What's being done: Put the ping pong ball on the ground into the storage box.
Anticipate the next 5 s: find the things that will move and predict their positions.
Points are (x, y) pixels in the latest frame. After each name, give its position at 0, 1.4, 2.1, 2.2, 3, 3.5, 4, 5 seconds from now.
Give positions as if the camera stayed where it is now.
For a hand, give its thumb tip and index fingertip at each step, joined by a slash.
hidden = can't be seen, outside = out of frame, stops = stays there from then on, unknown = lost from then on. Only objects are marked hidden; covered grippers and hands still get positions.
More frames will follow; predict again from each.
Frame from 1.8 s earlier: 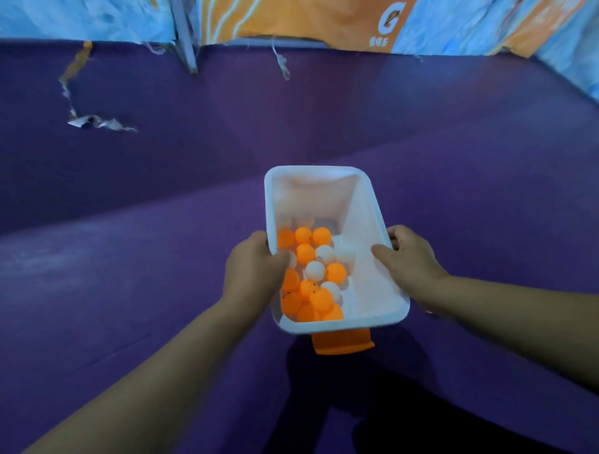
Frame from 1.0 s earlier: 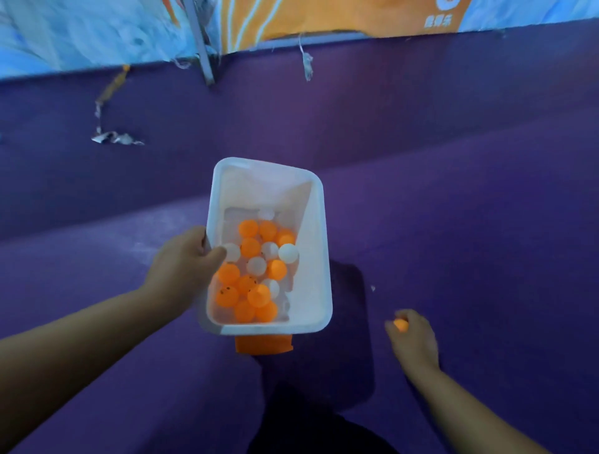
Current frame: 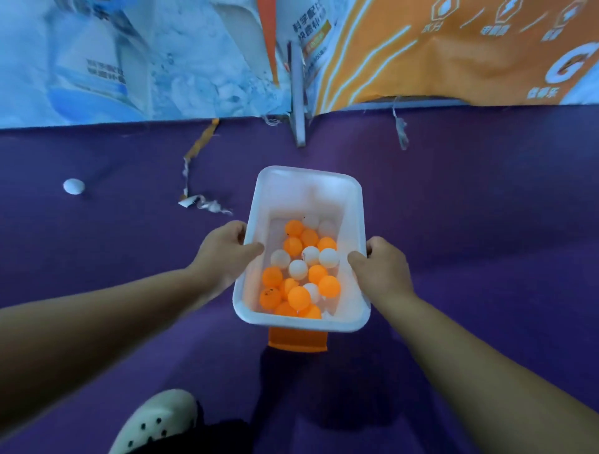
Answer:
white ping pong ball: (74, 186) (152, 108) outside outside hidden hidden hidden hidden
left hand: (257, 241)/(256, 240) (164, 111)/(166, 108) outside/(598, 181) outside unknown
right hand: (354, 252)/(361, 261) (252, 187)/(252, 192) outside outside unknown

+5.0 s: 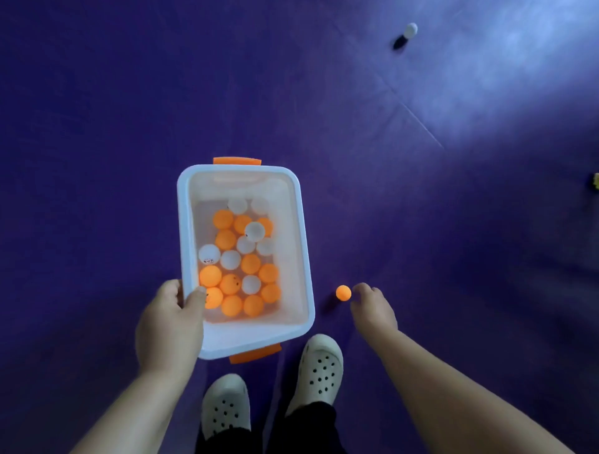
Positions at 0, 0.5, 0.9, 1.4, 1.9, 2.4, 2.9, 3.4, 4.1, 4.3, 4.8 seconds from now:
white ping pong ball: (255, 231) (271, 210) (430, 44) outside outside outside outside outside outside outside outside
orange ping pong ball: (343, 293) (351, 272) hidden hidden hidden hidden hidden hidden outside outside outside
white ping pong ball: (411, 30) (411, 30) (411, 30) (411, 30) (411, 30) (411, 30) (417, 22) outside outside outside outside
left hand: (197, 282)/(196, 296) (223, 252)/(223, 261) (352, 117)/(353, 147) outside outside outside outside outside outside outside outside
right hand: (361, 298)/(356, 291) (349, 273)/(347, 270) (528, 171)/(516, 172) outside outside outside (423, 3)/(429, 10) outside outside outside outside

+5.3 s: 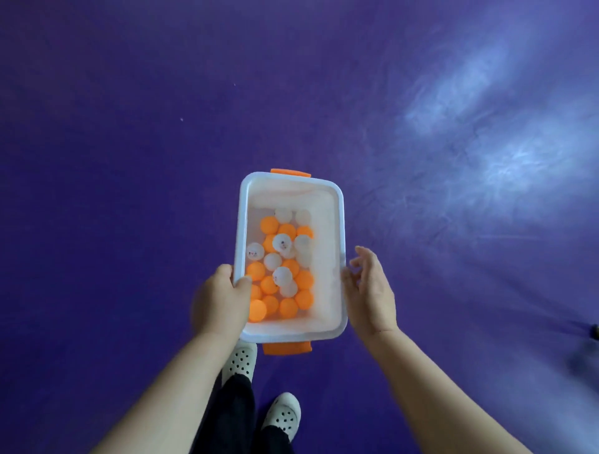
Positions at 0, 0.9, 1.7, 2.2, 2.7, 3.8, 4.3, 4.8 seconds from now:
white ping pong ball: (282, 276) hidden hidden hidden hidden outside outside outside
white ping pong ball: (282, 243) hidden hidden hidden hidden outside outside outside

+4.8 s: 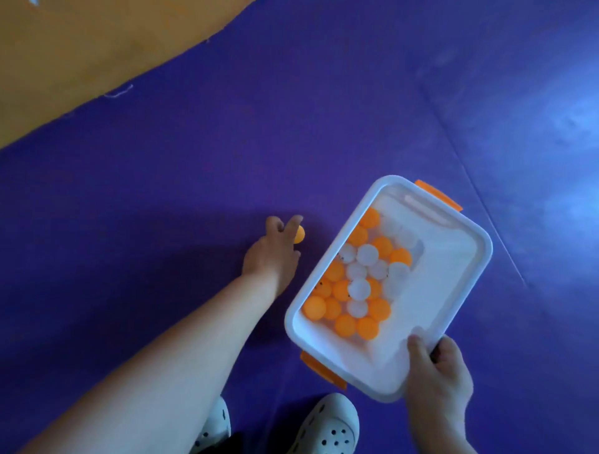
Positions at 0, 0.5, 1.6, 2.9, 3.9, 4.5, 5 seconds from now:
white ping pong ball: (359, 289) (416, 303) hidden hidden hidden hidden hidden
white ping pong ball: (367, 255) (426, 267) hidden hidden hidden hidden hidden
yellow-orange ping pong ball: (298, 234) (341, 226) hidden hidden hidden hidden hidden
left hand: (295, 247)/(295, 217) (380, 220)/(344, 210) unknown
right hand: (418, 330)/(412, 346) (486, 353)/(480, 376) unknown

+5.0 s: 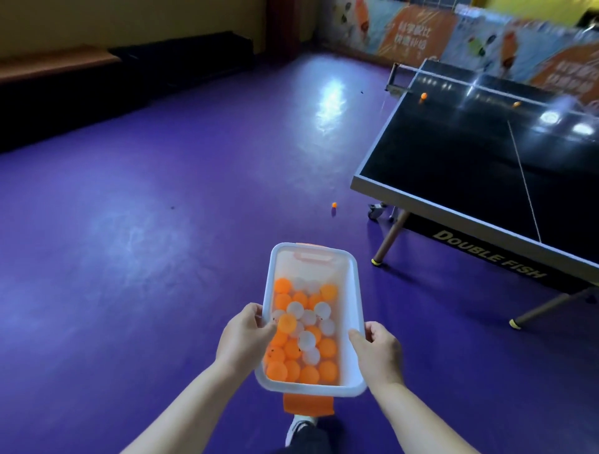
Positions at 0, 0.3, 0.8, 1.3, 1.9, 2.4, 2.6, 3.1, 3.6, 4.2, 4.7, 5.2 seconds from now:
white ping pong ball: (306, 341) (316, 228) (299, 151) (298, 115) (311, 99) (321, 116) (322, 134) (316, 169) (315, 165) (326, 111) (340, 75) (374, 68)
white ping pong ball: (295, 310) (307, 209) (294, 140) (298, 107) (310, 94) (321, 112) (322, 131) (316, 165) (315, 161) (325, 108) (340, 71) (373, 63)
yellow-orange ping pong ball: (328, 292) (331, 198) (311, 133) (312, 103) (321, 93) (331, 112) (331, 131) (323, 165) (322, 161) (334, 106) (349, 69) (383, 62)
yellow-orange ping pong ball: (286, 323) (301, 217) (289, 144) (293, 109) (307, 95) (318, 113) (319, 131) (313, 166) (312, 162) (323, 109) (337, 72) (370, 65)
orange ping pong ball: (334, 205) (334, 205) (334, 205) (334, 205) (334, 205) (334, 205) (334, 205) (334, 205) (334, 191) (337, 109) hidden hidden
left hand: (274, 318)/(270, 320) (294, 215)/(292, 212) (283, 140)/(283, 140) (287, 106)/(287, 108) (303, 92)/(303, 94) (315, 110)/(313, 112) (315, 130)/(314, 130) (309, 164)/(308, 165) (308, 160)/(307, 160) (319, 107)/(318, 109) (334, 70)/(333, 73) (367, 63)/(366, 64)
right hand: (352, 330)/(357, 343) (348, 227)/(351, 233) (322, 152)/(324, 156) (321, 120)/(319, 124) (334, 108)/(332, 110) (341, 124)/(339, 126) (339, 144)/(338, 144) (332, 191)/(334, 194) (332, 186)/(333, 188) (334, 101)/(335, 107) (363, 75)/(361, 74) (405, 68)/(403, 68)

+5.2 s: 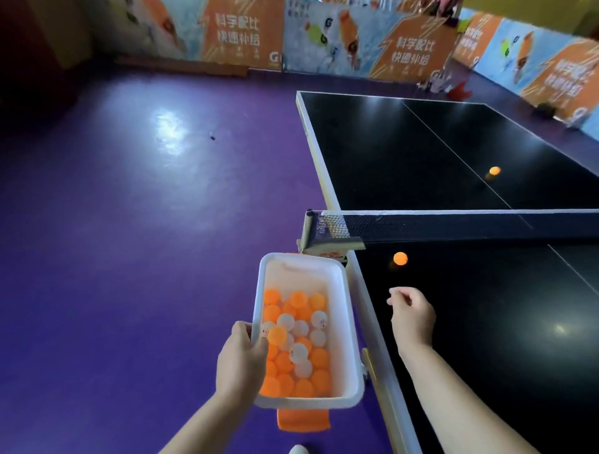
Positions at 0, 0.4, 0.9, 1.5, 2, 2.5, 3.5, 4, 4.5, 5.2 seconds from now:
white ping pong ball: (299, 353) (336, 300) (328, 288) (320, 296) (232, 282) (143, 209) (119, 92) (135, 64) (165, 47) (198, 54)
white ping pong ball: (285, 322) (326, 276) (322, 267) (315, 273) (224, 258) (134, 191) (110, 83) (128, 57) (160, 41) (197, 51)
yellow-orange ping pong ball: (318, 301) (353, 263) (347, 257) (342, 265) (252, 249) (160, 183) (125, 77) (140, 53) (170, 37) (206, 48)
yellow-orange ping pong ball: (277, 336) (319, 285) (315, 275) (307, 281) (212, 264) (124, 196) (104, 86) (124, 59) (156, 43) (194, 52)
orange ping pong ball: (401, 258) (401, 258) (402, 259) (379, 257) (249, 263) (160, 199) (127, 92) (142, 67) (170, 51) (206, 60)
left hand: (261, 330)/(259, 338) (306, 282)/(304, 287) (301, 273)/(299, 276) (294, 278)/(290, 281) (197, 258)/(196, 259) (112, 192)/(109, 194) (96, 82)/(95, 85) (119, 56)/(118, 59) (151, 39)/(149, 39) (185, 46)/(185, 48)
right hand: (399, 295)/(389, 291) (405, 258)/(402, 250) (398, 257)/(399, 255) (373, 249)/(380, 245) (277, 233)/(279, 241) (181, 186)/(180, 190) (139, 82)/(138, 85) (154, 65)/(152, 64) (175, 45)/(183, 46) (205, 53)/(205, 52)

